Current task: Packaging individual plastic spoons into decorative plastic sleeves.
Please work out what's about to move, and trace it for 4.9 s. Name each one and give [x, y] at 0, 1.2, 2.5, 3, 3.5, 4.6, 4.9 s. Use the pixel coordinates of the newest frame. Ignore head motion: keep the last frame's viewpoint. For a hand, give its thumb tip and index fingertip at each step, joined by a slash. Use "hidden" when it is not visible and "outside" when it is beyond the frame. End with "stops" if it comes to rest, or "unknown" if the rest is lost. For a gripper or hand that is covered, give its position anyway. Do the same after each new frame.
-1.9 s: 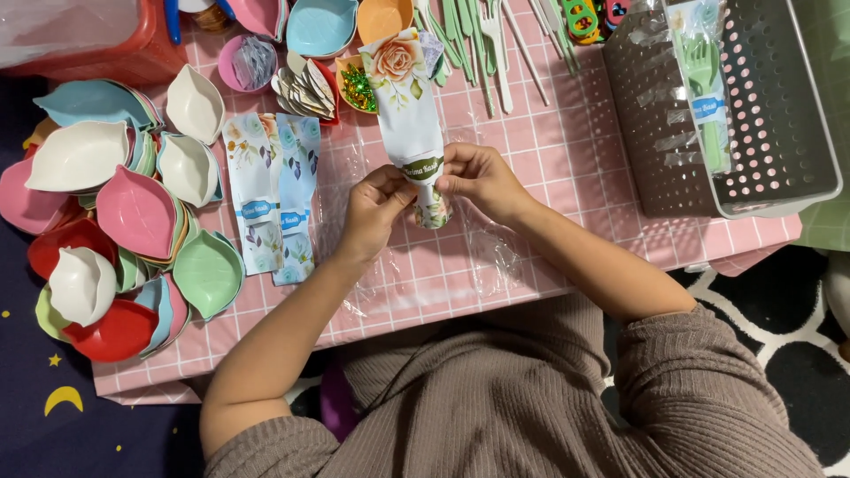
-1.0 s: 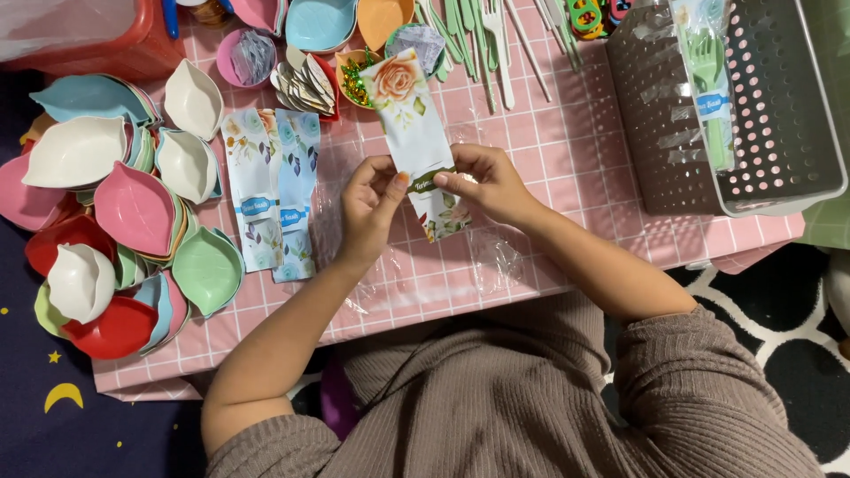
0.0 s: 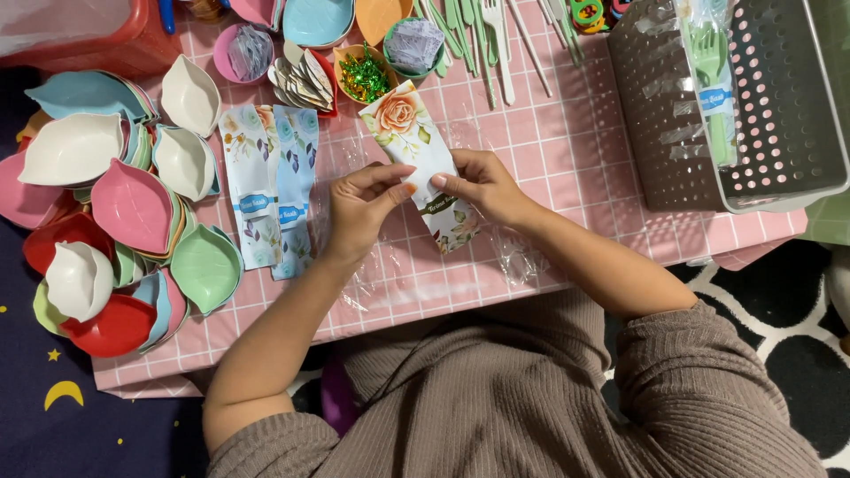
white floral card with orange rose and dark green label: [422, 166] [443, 151] [446, 147] [437, 139] [431, 135] [434, 161] [437, 168]
left hand: [419, 186]/[414, 167] [403, 127]/[402, 145] [414, 139]/[414, 147] [453, 163]/[438, 156] [434, 152]/[431, 167] [411, 145]/[413, 167] [409, 144]/[411, 164]
right hand: [422, 185]/[422, 191] [447, 165]/[444, 168] [456, 140]/[451, 160] [455, 137]/[454, 150] [460, 136]/[453, 153] [444, 153]/[445, 173] [451, 154]/[449, 171]

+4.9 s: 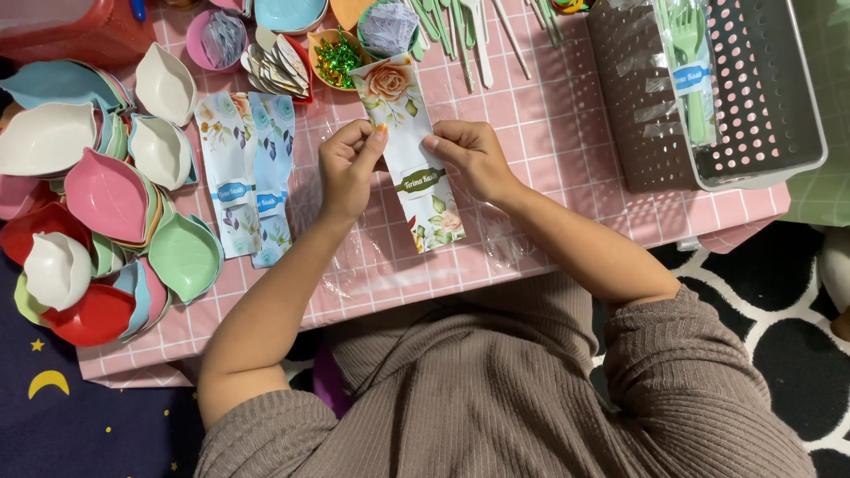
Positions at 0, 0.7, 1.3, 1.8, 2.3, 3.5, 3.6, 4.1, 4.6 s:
white floral card with orange rose and dark green label: [409, 153] [498, 60] [461, 114] [433, 112] [431, 113] [536, 39] stops
clear plastic sleeve: [498, 223] [498, 223] [498, 223] [498, 223] [413, 189] [393, 219] stops
left hand: [379, 129]/[383, 149] [421, 166]/[417, 132] [432, 192]/[426, 151] [420, 158]/[413, 128] [390, 144]/[398, 122] [418, 160]/[382, 109] stops
right hand: [425, 138]/[423, 156] [515, 52]/[509, 51] [471, 101]/[475, 116] [443, 109]/[447, 125] [445, 116]/[452, 132] [521, 56]/[532, 85] [519, 59]/[530, 83] [518, 59]/[535, 88] [511, 66]/[521, 82]

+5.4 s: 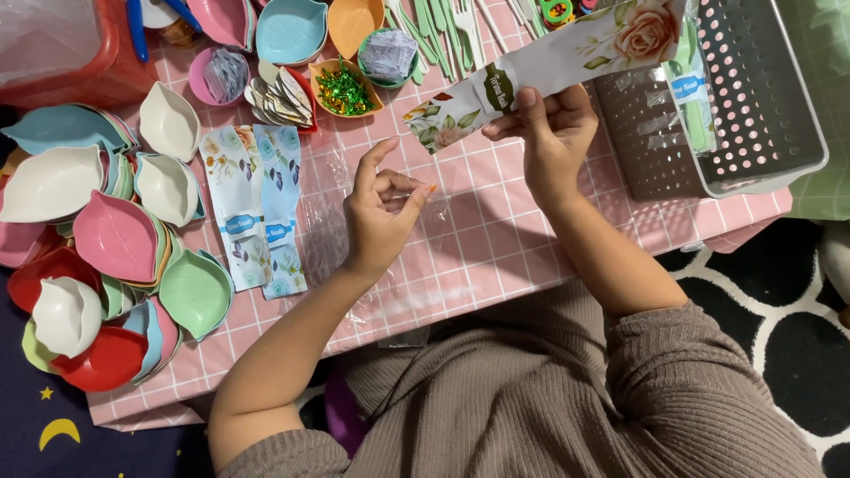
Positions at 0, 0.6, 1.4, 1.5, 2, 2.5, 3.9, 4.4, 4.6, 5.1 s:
white floral card with orange rose and dark green label: [545, 69] [526, 82] [528, 81] [526, 83] [528, 78] [526, 82] [443, 134] [432, 137] [428, 138] [431, 150]
left hand: [429, 189]/[396, 144] [433, 191]/[397, 146] [435, 193]/[400, 147] [435, 194]/[399, 148] [421, 182]/[388, 140] [407, 175]/[410, 164] [413, 170]/[421, 177] [429, 180]/[424, 156] [425, 174]/[418, 149] [432, 182]/[423, 147]
right hand: [526, 93]/[533, 110] [506, 107]/[511, 121] [509, 105]/[510, 120] [506, 106]/[514, 126] [508, 101]/[525, 122] [508, 101]/[518, 110] [437, 146]/[443, 140] [439, 143]/[444, 154] [435, 144]/[442, 158] [444, 126]/[449, 144]

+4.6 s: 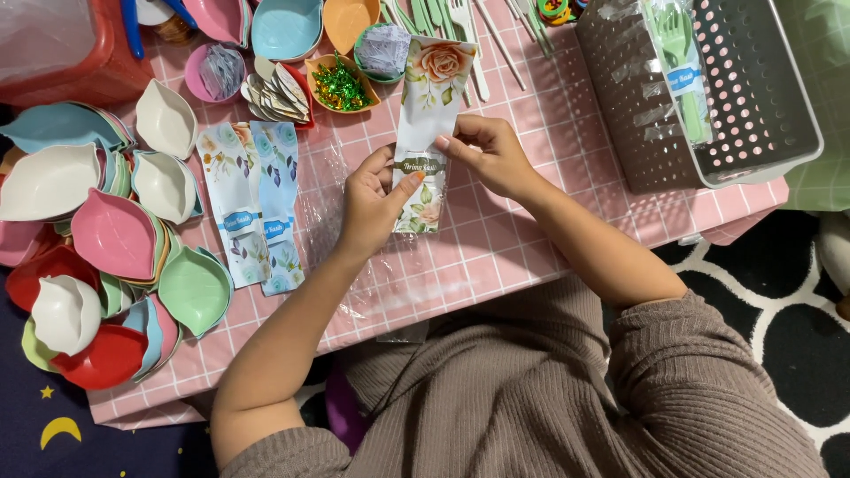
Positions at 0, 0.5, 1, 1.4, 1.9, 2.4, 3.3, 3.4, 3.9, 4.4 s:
white floral card with orange rose and dark green label: [426, 133] [430, 144] [432, 139] [436, 135] [430, 140] [421, 129] [430, 176] [433, 177] [441, 172] [429, 168]
clear plastic sleeve: [408, 260] [418, 264] [419, 263] [423, 264] [420, 264] [432, 254] [421, 272] stops
left hand: [424, 169]/[416, 143] [430, 177]/[422, 142] [421, 169]/[420, 146] [431, 175]/[433, 178] [427, 174]/[429, 173] [424, 170]/[424, 168] [438, 184]/[435, 153] [440, 190]/[440, 156] [437, 198]/[441, 172] [433, 193]/[435, 165]
right hand: [433, 139]/[441, 152] [442, 120]/[448, 138] [445, 115]/[451, 136] [456, 112]/[460, 133] [434, 126]/[438, 141] [440, 135]/[439, 127] [450, 191]/[444, 155] [452, 196]/[448, 159] [456, 203]/[456, 193] [453, 193]/[445, 162]

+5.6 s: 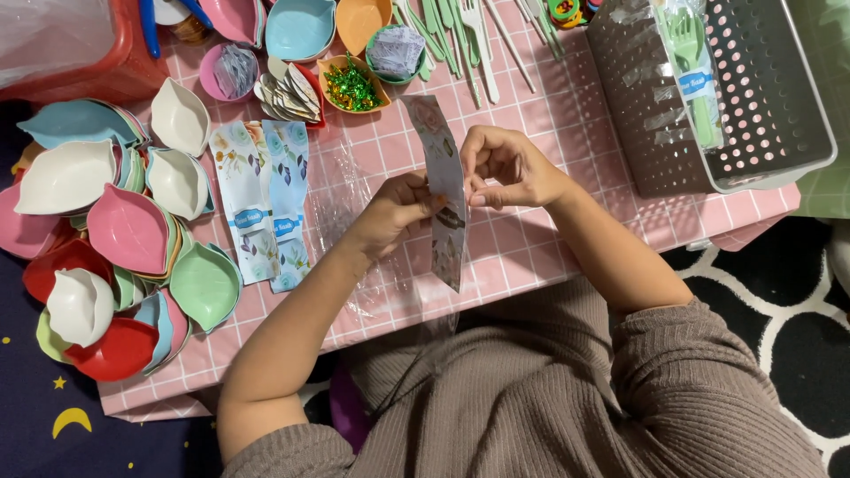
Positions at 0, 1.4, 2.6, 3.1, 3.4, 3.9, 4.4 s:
white floral card with orange rose and dark green label: [445, 189] [374, 115] [380, 106] [380, 103] [379, 104] [380, 105] [388, 106]
clear plastic sleeve: [436, 289] [365, 250] [411, 233] [410, 232] [410, 234] [409, 237] [411, 229]
white plastic fork: [479, 46] [479, 46] [479, 13] [485, 14] [489, 14] [494, 29] [497, 32]
left hand: [449, 198]/[454, 187] [367, 129]/[371, 105] [387, 149]/[372, 104] [391, 151]/[375, 101] [390, 151]/[376, 103] [389, 154]/[369, 104] [394, 158]/[372, 109]
right hand: [469, 206]/[466, 173] [455, 68]/[445, 67] [471, 35]/[471, 18] [479, 36]/[485, 27] [486, 31]/[490, 25] [483, 19]/[495, 0] outside

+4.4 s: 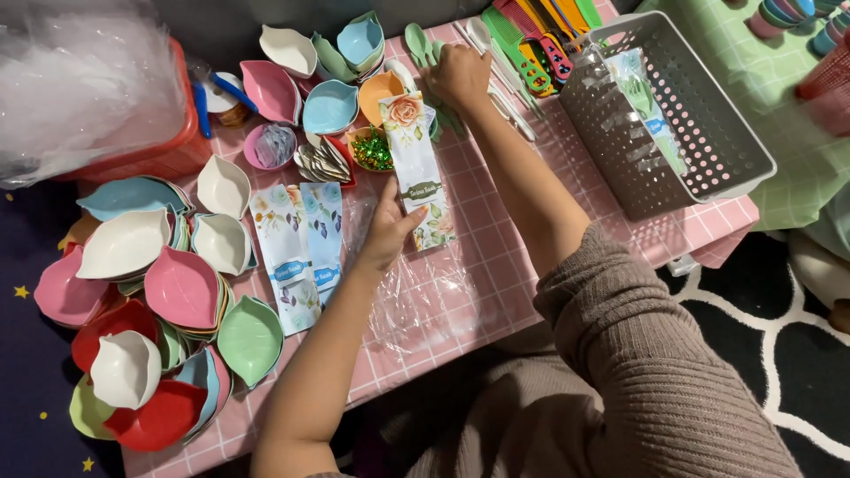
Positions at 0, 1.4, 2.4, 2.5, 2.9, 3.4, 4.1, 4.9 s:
green plastic spoon: [430, 77] [418, 98] [409, 130] [410, 130] [409, 132] [407, 138] [409, 162] [417, 177]
left hand: [425, 210]/[399, 173] [421, 211]/[396, 177] [418, 209]/[387, 174] [419, 208]/[389, 171] [417, 210]/[385, 175] [413, 205]/[382, 174] stops
right hand: [418, 67]/[441, 75] [408, 108]/[414, 54] [406, 111]/[391, 97] [406, 112]/[393, 93] [411, 113]/[389, 88] [401, 113]/[388, 81] [396, 128]/[384, 116] [401, 143]/[390, 135]

